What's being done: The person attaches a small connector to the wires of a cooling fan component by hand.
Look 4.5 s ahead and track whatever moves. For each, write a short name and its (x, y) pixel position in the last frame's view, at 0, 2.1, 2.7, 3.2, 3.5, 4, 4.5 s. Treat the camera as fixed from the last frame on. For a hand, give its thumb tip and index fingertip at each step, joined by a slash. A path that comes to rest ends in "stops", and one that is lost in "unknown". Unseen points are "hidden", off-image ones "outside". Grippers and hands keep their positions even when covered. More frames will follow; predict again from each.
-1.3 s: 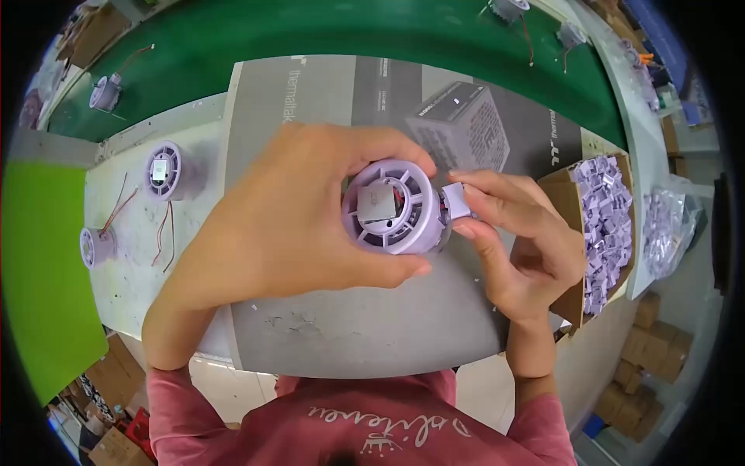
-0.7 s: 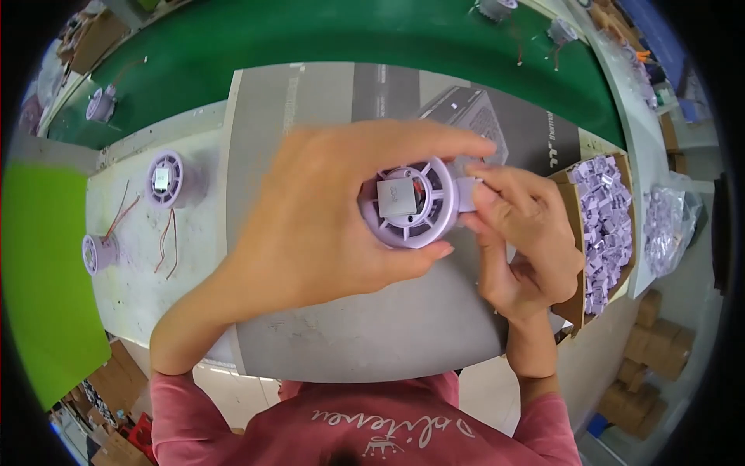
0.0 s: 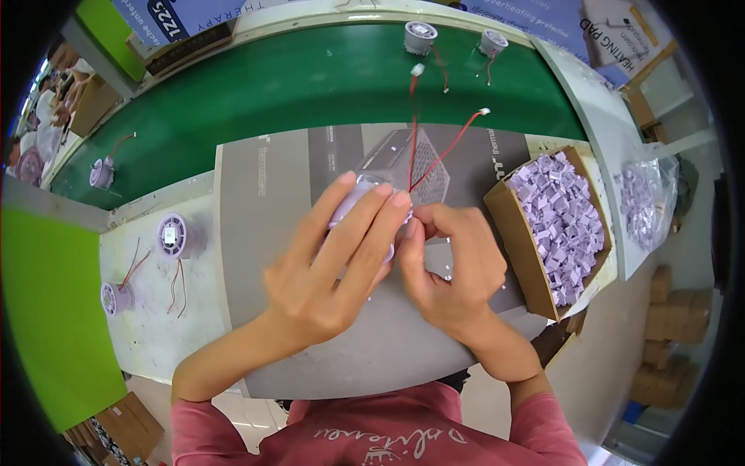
round lavender fan with wires: (365, 212) (342, 193) (175, 137) (151, 145) stops
round lavender fan with wires: (419, 37) (419, 37) (419, 37) (376, 44) (369, 40) (314, 163) (269, 320)
small lavender plastic connector: (406, 214) hidden hidden hidden hidden hidden (123, 178)
small lavender plastic connector: hidden hidden hidden hidden hidden (453, 280) (375, 199)
left hand: (375, 233)/(398, 197) (361, 194)/(362, 145) (182, 146)/(171, 109) (344, 50)/(357, 32) (354, 58)/(356, 34) (295, 312)/(276, 287) (345, 283)/(353, 275)
right hand: (411, 223)/(419, 215) (401, 202)/(400, 205) (548, 249)/(556, 216) (537, 237)/(548, 196) (558, 245)/(571, 209) (446, 303)/(454, 240) (389, 210)/(365, 177)

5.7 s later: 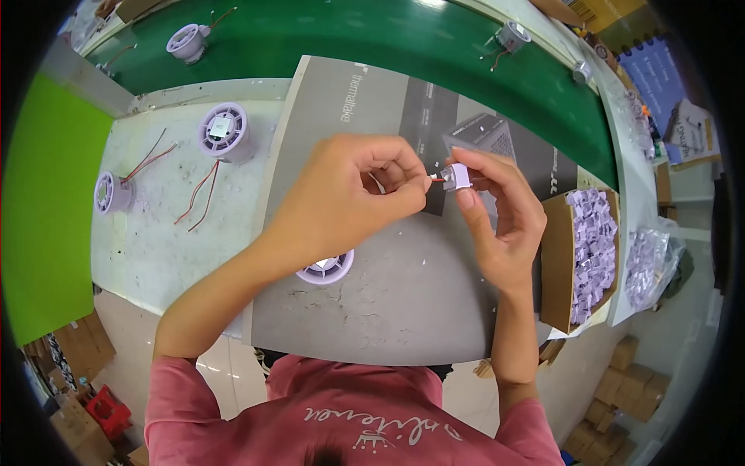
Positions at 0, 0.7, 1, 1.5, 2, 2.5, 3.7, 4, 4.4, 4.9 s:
round lavender fan with wires: (325, 261) (325, 261) (325, 261) (325, 261) (330, 235) (349, 235) (373, 205) (375, 202) (376, 200) (391, 199)
small lavender plastic connector: (455, 177) (445, 194) (430, 192) (403, 209) (379, 220) hidden (416, 198) (413, 200) (411, 202) (420, 191)
left hand: (420, 186)/(414, 193) (436, 199)/(429, 203) (407, 206)/(391, 175) (310, 299)/(333, 226) (299, 280)/(326, 205) (315, 263)/(353, 209) (351, 251)/(385, 177) (359, 250)/(394, 175) (360, 251)/(399, 176) (381, 233)/(421, 143)
right hand: (457, 189)/(458, 155) (449, 204)/(448, 170) (436, 208)/(431, 172) (415, 220)/(404, 197) (389, 234)/(381, 208) (400, 243)/(384, 210) (418, 213)/(427, 172) (421, 215)/(419, 190) (419, 218)/(416, 195) (424, 205)/(424, 172)

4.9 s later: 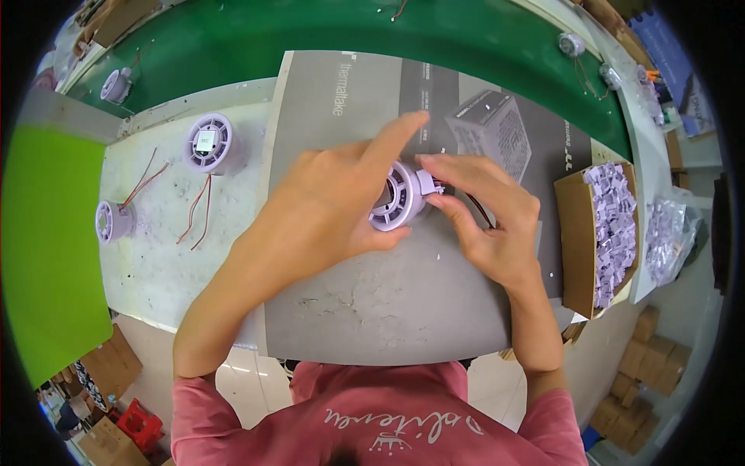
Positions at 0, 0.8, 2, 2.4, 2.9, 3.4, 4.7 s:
round lavender fan with wires: (396, 196) (421, 184) (431, 163) (157, 2) (192, 32) (162, 46) (162, 46)
round lavender fan with wires: outside outside outside outside outside outside (329, 257)
small lavender plastic connector: (428, 182) (452, 161) hidden hidden hidden hidden (166, 44)
left hand: (391, 229)/(424, 129) (426, 211)/(460, 139) (424, 184)/(462, 133) (290, 56)/(290, 0) (235, 38)/(239, 3) outside (438, 211)/(426, 232)
right hand: (434, 196)/(431, 161) (492, 187)/(492, 173) (468, 150)/(464, 153) (469, 212)/(472, 212) (603, 249)/(609, 235) (587, 237)/(600, 229) (515, 176)/(487, 130)

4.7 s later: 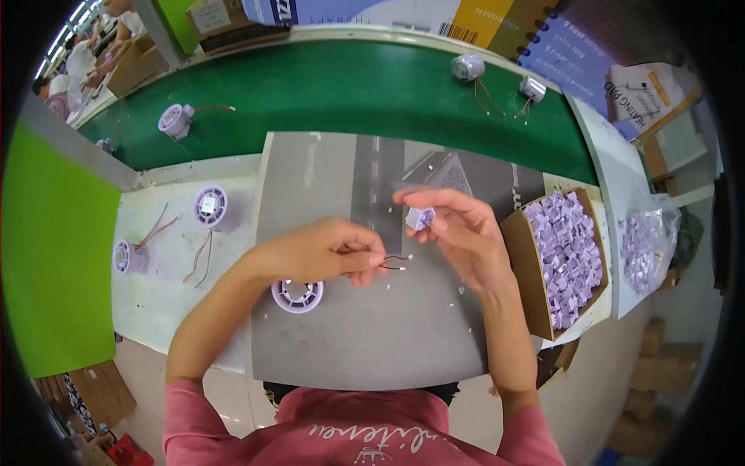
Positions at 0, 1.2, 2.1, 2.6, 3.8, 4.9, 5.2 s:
round lavender fan with wires: (297, 291) (297, 291) (297, 291) (297, 291) (297, 291) (297, 291) (316, 290)
small lavender plastic connector: (419, 218) (407, 224) (402, 230) (398, 236) (392, 241) (360, 269) (351, 275)
left hand: (383, 259)/(379, 277) (374, 232)/(376, 237) (378, 244)/(381, 238) (377, 242)/(378, 236) (377, 255)/(373, 255) (323, 318)/(325, 252) (309, 313)/(330, 268)
right hand: (435, 225)/(413, 192) (413, 236)/(409, 200) (409, 243)/(403, 213) (405, 249)/(397, 216) (401, 254)/(387, 228) (368, 280)/(355, 258) (359, 285)/(354, 264)

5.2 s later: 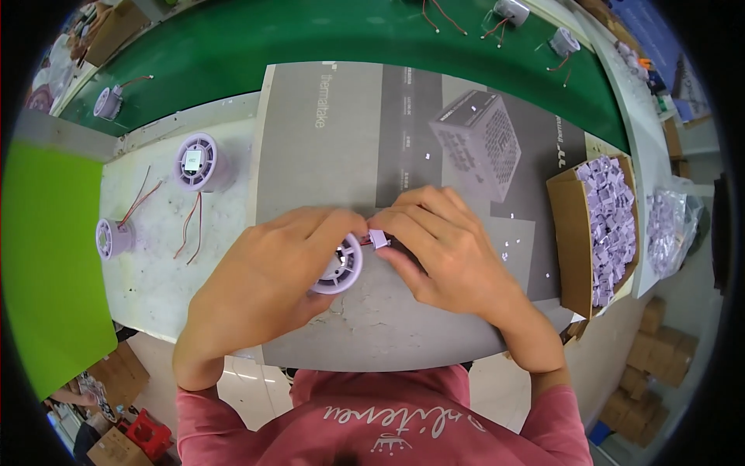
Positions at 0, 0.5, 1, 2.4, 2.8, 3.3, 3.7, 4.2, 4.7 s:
round lavender fan with wires: (336, 263) (338, 244) (356, 236) (398, 237) (389, 201) (406, 179) (384, 135) (357, 131) (384, 284)
small lavender plastic connector: (378, 239) (387, 236) (401, 218) (420, 216) hidden hidden hidden hidden hidden
left hand: (326, 289)/(353, 233) (346, 293)/(352, 209) (374, 284)/(370, 195) (400, 259)/(420, 192) (394, 239)/(415, 191) (429, 212)/(434, 171) (433, 178)/(430, 143) (425, 192)/(407, 156) (409, 263)/(415, 176)
right hand: (387, 251)/(383, 226) (397, 251)/(390, 217) (417, 234)/(415, 210) (441, 215)/(444, 203) (438, 216)/(440, 207) (464, 165)/(462, 173) (461, 124)/(460, 125) (459, 96)/(440, 103) (479, 171)/(479, 173)

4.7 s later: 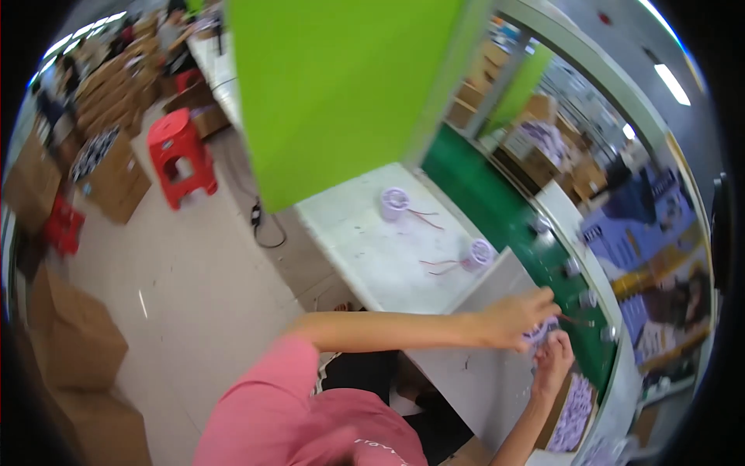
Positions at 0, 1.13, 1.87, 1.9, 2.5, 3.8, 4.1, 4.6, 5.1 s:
round lavender fan with wires: (539, 331) (424, 255) stops
round lavender fan with wires: (540, 226) (540, 226) (540, 226) (540, 226) (526, 194) (516, 307) stops
left hand: (528, 342)/(556, 313) (438, 145)/(440, 140) (514, 212)/(519, 184) (513, 217)/(523, 191) (517, 213)/(535, 182) (485, 338)/(507, 332) (482, 333)/(483, 326) (517, 337)/(510, 347) (529, 338)/(523, 340)
right hand: (552, 334)/(550, 337) (507, 382)/(505, 394) (511, 381)/(509, 391) (511, 380)/(509, 391) (500, 387)/(498, 399) (555, 420)/(561, 417) (552, 428)/(557, 420) (552, 432)/(558, 423) (553, 436)/(562, 420)

